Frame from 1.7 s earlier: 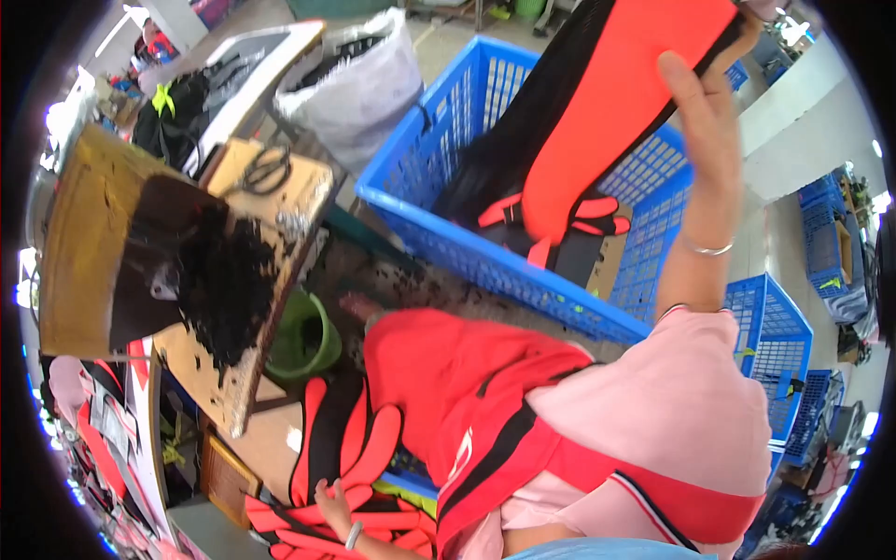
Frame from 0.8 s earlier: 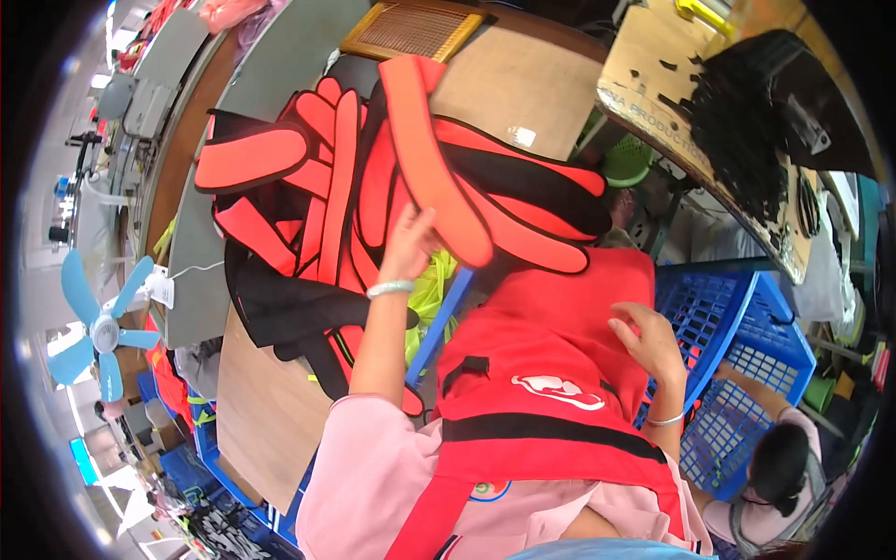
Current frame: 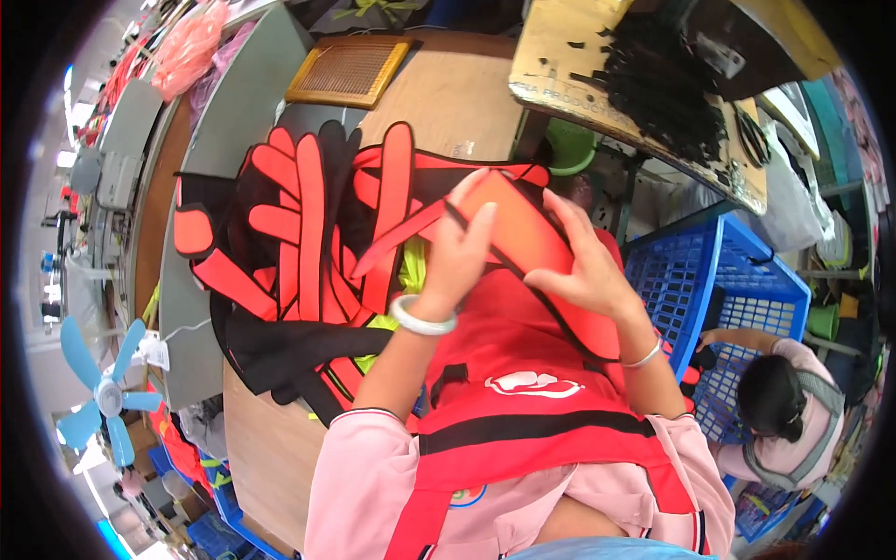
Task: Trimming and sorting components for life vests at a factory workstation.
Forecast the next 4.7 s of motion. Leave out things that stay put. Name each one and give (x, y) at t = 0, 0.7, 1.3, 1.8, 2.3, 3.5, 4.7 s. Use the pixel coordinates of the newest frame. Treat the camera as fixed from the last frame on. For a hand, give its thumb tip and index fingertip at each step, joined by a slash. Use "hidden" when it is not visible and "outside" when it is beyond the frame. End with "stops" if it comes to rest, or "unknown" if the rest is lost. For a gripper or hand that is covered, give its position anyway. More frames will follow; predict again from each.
pair of red and black fabric straps: (515, 231) (672, 191) (705, 141) (709, 128) (720, 147) (697, 137) (694, 190)
left hand: (490, 211)/(480, 174) (672, 144)/(663, 140) (691, 74)/(684, 74) (692, 61)/(688, 62) (678, 133)/(668, 106) (658, 84)/(641, 64) (657, 95)/(674, 81)
right hand: (535, 267)/(542, 203) (714, 184)/(711, 175) (731, 119)/(722, 112) (730, 101)/(727, 96) (756, 133)/(748, 127) (751, 131)/(744, 130) (730, 159)/(725, 134)

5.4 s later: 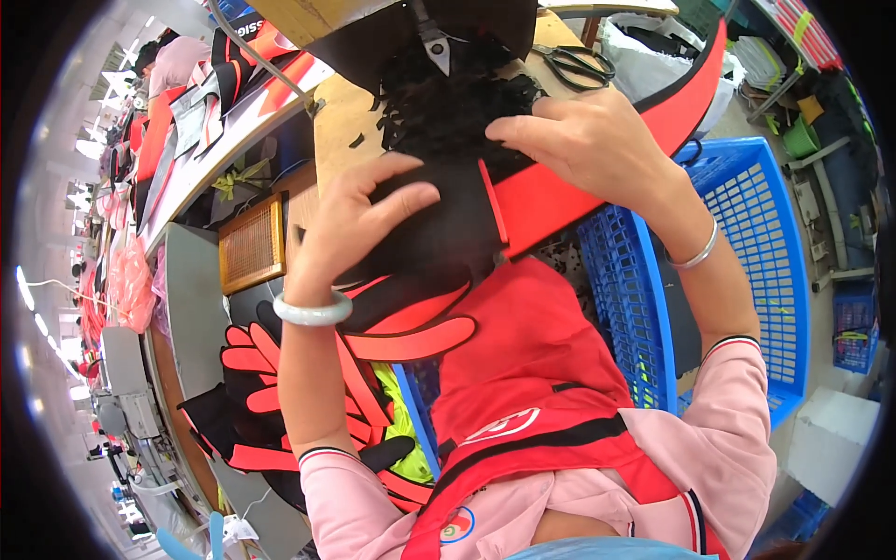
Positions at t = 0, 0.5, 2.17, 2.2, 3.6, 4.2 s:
pair of red and black fabric straps: (497, 210) (473, 127) (638, 385) stops
chain of red and black fabric straps: (360, 385) (360, 385) (348, 327) (350, 325) (450, 349) (440, 378)
left hand: (430, 194)/(418, 174) (404, 114)/(390, 108) (376, 377)/(346, 376) (378, 380)/(346, 378) (424, 395)/(399, 375) (468, 431)/(472, 402)
right hand: (523, 144)/(512, 136) (499, 73)/(489, 70) (818, 211)/(801, 201) (811, 209)/(794, 200) (523, 336)/(474, 318) (484, 408)/(432, 384)

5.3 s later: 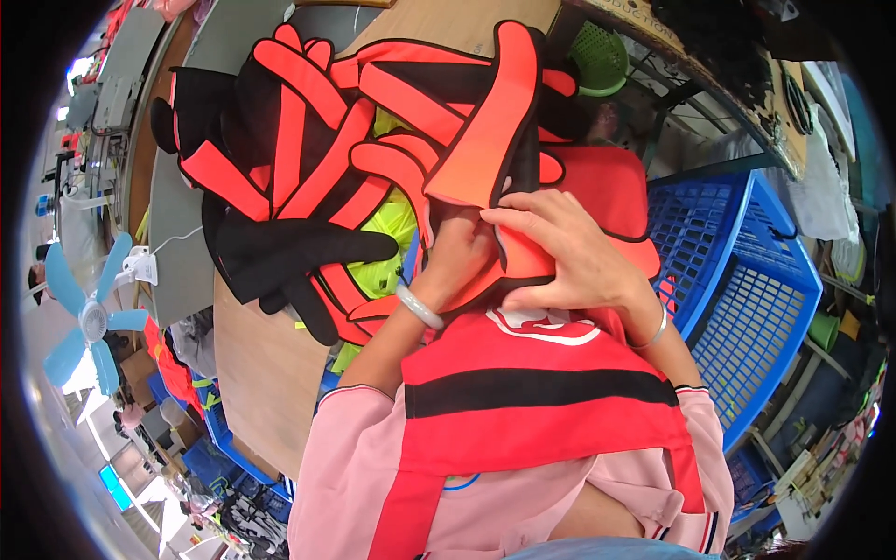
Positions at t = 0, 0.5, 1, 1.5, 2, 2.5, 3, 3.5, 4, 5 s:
chain of red and black fabric straps: (497, 210) (498, 203) (423, 219) (345, 233) (412, 194) (637, 149) (722, 144) (720, 91) (713, 83) (737, 120)
left hand: (490, 228)/(500, 192) (468, 192)/(495, 160) (396, 261)/(426, 227) (223, 263)/(267, 238) (203, 191)/(238, 192) (533, 145)/(549, 115) (702, 113)/(714, 91) (762, 20)/(749, 16) (752, 8)/(747, 7) (759, 100)/(740, 131)
right hand: (523, 280)/(504, 212) (519, 208)/(509, 179) (448, 239)/(429, 183) (415, 165)/(451, 150) (596, 124)/(597, 105) (767, 153)/(769, 134) (790, 130)/(788, 120) (795, 69)/(785, 64) (783, 51)/(773, 46) (820, 105)/(812, 92)

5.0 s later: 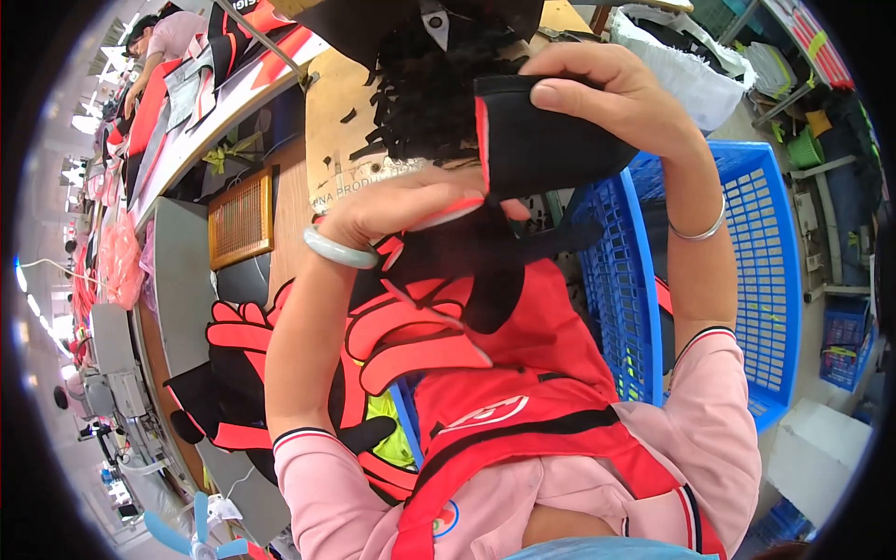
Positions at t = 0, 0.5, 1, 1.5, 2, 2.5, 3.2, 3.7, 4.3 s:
chain of red and black fabric straps: (469, 238) (490, 281) (459, 190) (459, 163) (467, 210) (488, 273) (475, 168) (476, 138) (521, 197)
left hand: (480, 184)/(506, 209) (475, 228)/(482, 224) (431, 119)/(431, 116) (423, 67)/(423, 71) (398, 95)/(405, 94) (434, 331)/(456, 212) (420, 115)/(406, 107) (399, 70)/(395, 73) (473, 228)/(454, 217)
right hand: (534, 99)/(527, 86) (542, 216)/(517, 204) (510, 95)/(518, 90) (496, 52)/(502, 50) (522, 145)/(523, 141) (535, 209)/(540, 194) (514, 88)/(523, 82) (502, 37)/(511, 40) (557, 69)/(563, 76)

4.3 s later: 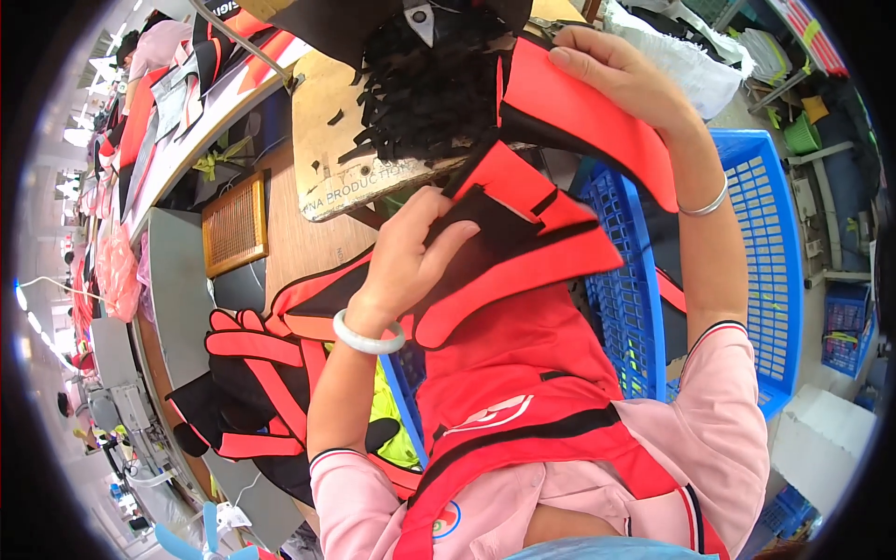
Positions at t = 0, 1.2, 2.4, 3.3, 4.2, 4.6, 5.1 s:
chain of red and black fabric straps: (518, 196) (470, 178) (444, 197) (450, 367) (488, 115) (489, 98) (529, 201)
left hand: (469, 230)/(448, 219) (383, 162)/(354, 150) (308, 149)/(314, 97) (288, 377)/(297, 346) (350, 154)/(382, 128) (329, 137)/(354, 105) (403, 324)/(410, 296)
right hand: (552, 60)/(559, 67) (526, 110)/(525, 77) (585, 99)/(583, 99) (573, 351)/(577, 300) (502, 58)/(524, 45) (517, 42)/(515, 26) (569, 106)/(588, 105)

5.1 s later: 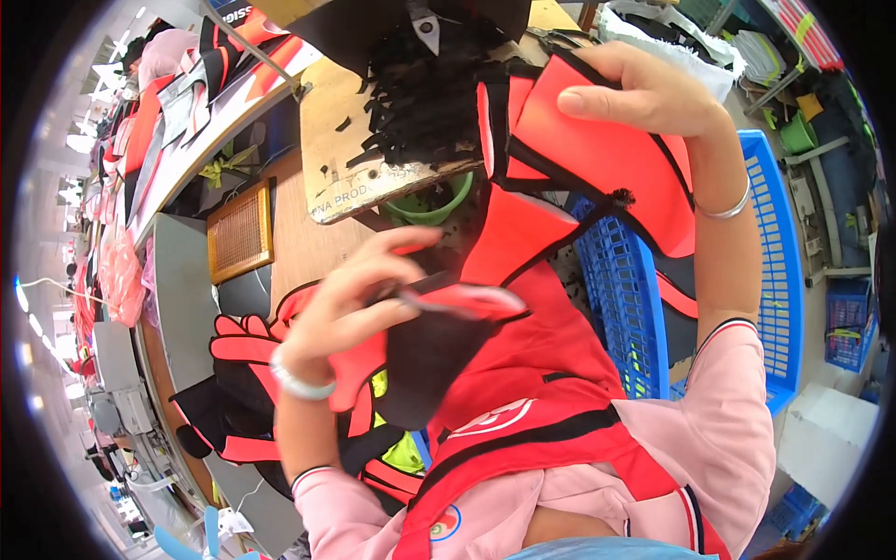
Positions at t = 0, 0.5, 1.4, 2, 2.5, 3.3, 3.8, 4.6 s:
chain of red and black fabric straps: (525, 196) (548, 271) (471, 138) (464, 99) (458, 101) (473, 152) (458, 99) (473, 73)
left hand: (408, 317)/(415, 290) (446, 293)/(454, 267) (349, 157)/(363, 130) (340, 123)/(350, 98) (354, 121)/(360, 100) (329, 154)/(340, 126) (322, 132)/(342, 107) (315, 120)/(339, 92)
right hand: (559, 107)/(577, 107) (672, 191)/(614, 180) (546, 111)/(538, 78) (525, 57)/(540, 58) (518, 56)/(532, 52) (538, 153)/(502, 107) (512, 91)/(494, 69) (515, 58)/(534, 61)

